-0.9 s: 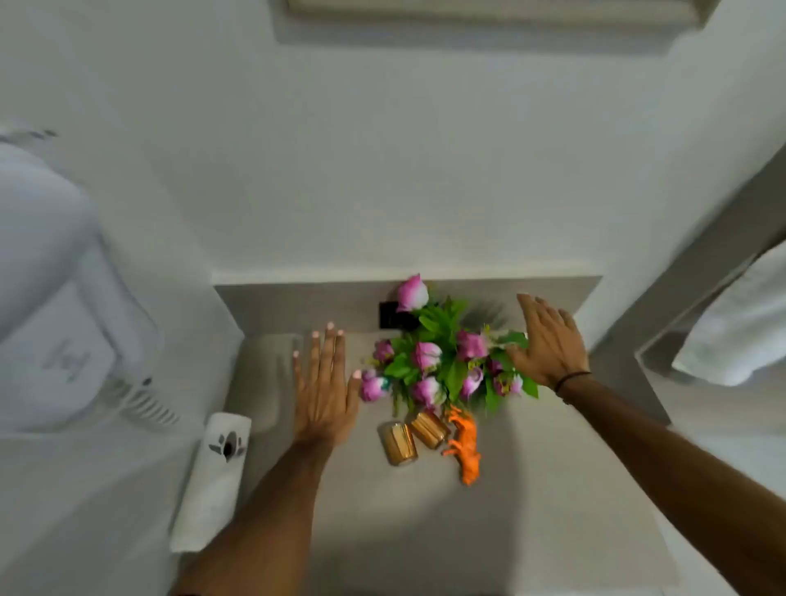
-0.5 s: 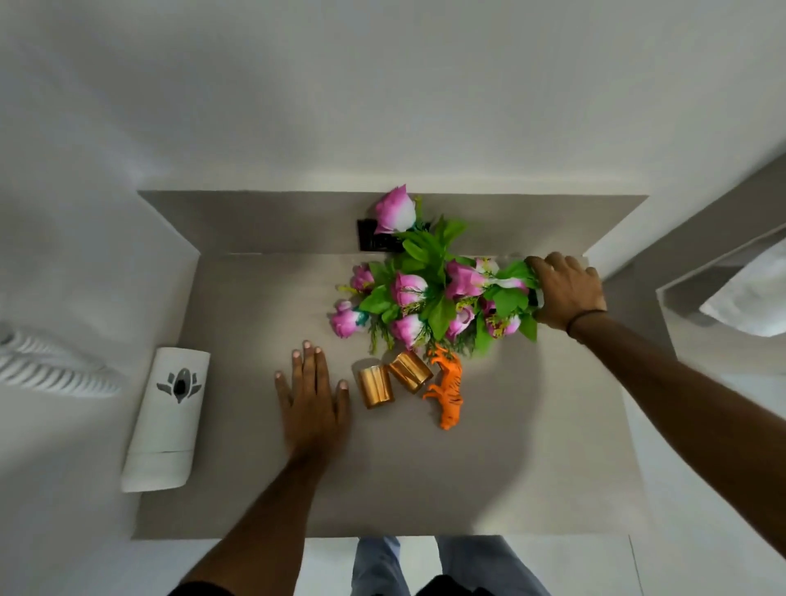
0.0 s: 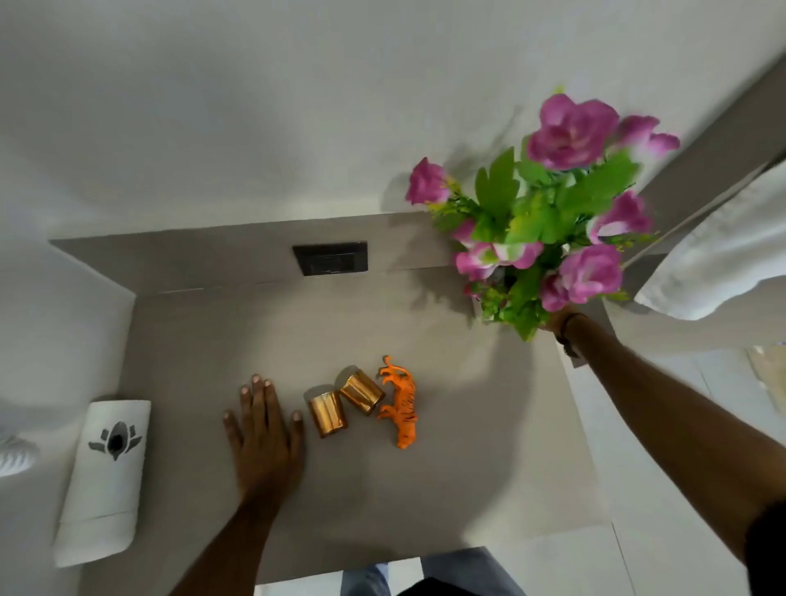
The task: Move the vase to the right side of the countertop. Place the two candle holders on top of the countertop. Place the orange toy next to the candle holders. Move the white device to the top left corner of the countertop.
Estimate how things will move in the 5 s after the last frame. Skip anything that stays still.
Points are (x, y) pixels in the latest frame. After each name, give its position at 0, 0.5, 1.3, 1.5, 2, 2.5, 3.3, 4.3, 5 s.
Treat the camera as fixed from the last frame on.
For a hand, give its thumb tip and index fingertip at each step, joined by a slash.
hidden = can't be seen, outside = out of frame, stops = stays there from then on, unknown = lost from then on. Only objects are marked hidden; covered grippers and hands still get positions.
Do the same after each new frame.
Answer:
vase of pink flowers: (540, 227) (529, 255) stops
gold candle holder: (327, 413) (327, 413) (301, 315) (308, 311) stops
gold candle holder: (361, 391) (361, 391) (364, 305) stops
orange toy tiger: (402, 403) (402, 403) (402, 403) (402, 403) (398, 388) (418, 299) (423, 308) stops
white air freshener dispenser: (104, 479) (104, 479) (104, 479) (104, 479) (104, 479) (104, 479) (136, 492) (148, 354) (103, 287)
left hand: (292, 415)/(266, 385) (294, 396)/(290, 401) (314, 329)/(292, 309) (323, 336)/(293, 308) (321, 403)/(294, 369) (320, 399)/(295, 365) (157, 491)/(104, 484) (183, 380)/(138, 374) (162, 337)/(137, 335)
right hand: (546, 326)/(555, 335) (473, 363)/(481, 357) (345, 319)/(370, 297) (344, 321)/(375, 298) (390, 385)/(407, 375) (408, 298)/(430, 294) (319, 429)/(345, 378) (212, 369)/(191, 342) (214, 328)/(205, 316)

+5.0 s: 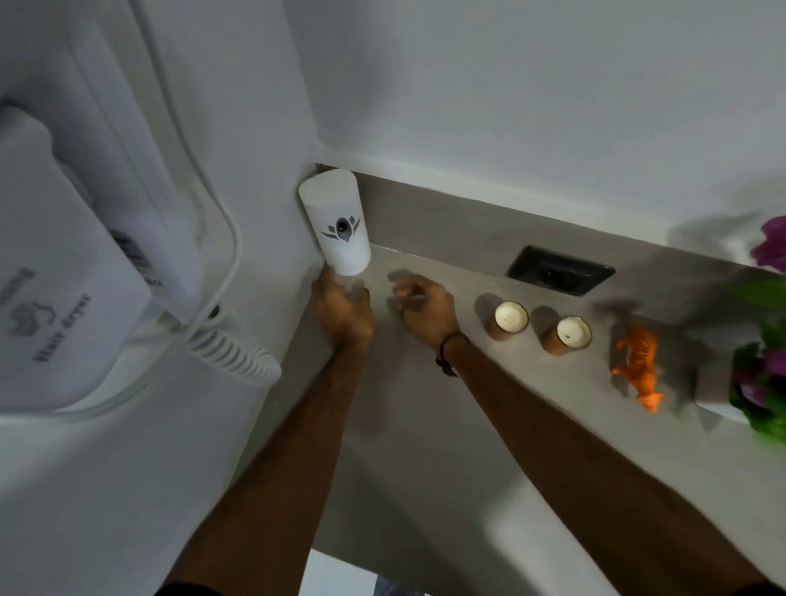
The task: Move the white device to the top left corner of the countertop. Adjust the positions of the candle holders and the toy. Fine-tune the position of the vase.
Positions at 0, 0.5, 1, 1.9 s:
gold candle holder: (506, 321) (508, 319) (512, 288) (516, 291)
gold candle holder: (567, 335) (570, 335) (590, 306) (598, 311)
orange toy tiger: (642, 365) (642, 365) (642, 365) (664, 360)
left hand: (362, 288)/(339, 277) (520, 336)/(501, 306) (527, 310)/(487, 277) (522, 392)/(488, 345)
right hand: (412, 299)/(404, 283) (551, 348)/(582, 337) (567, 317)/(601, 311) (677, 379)/(693, 384)

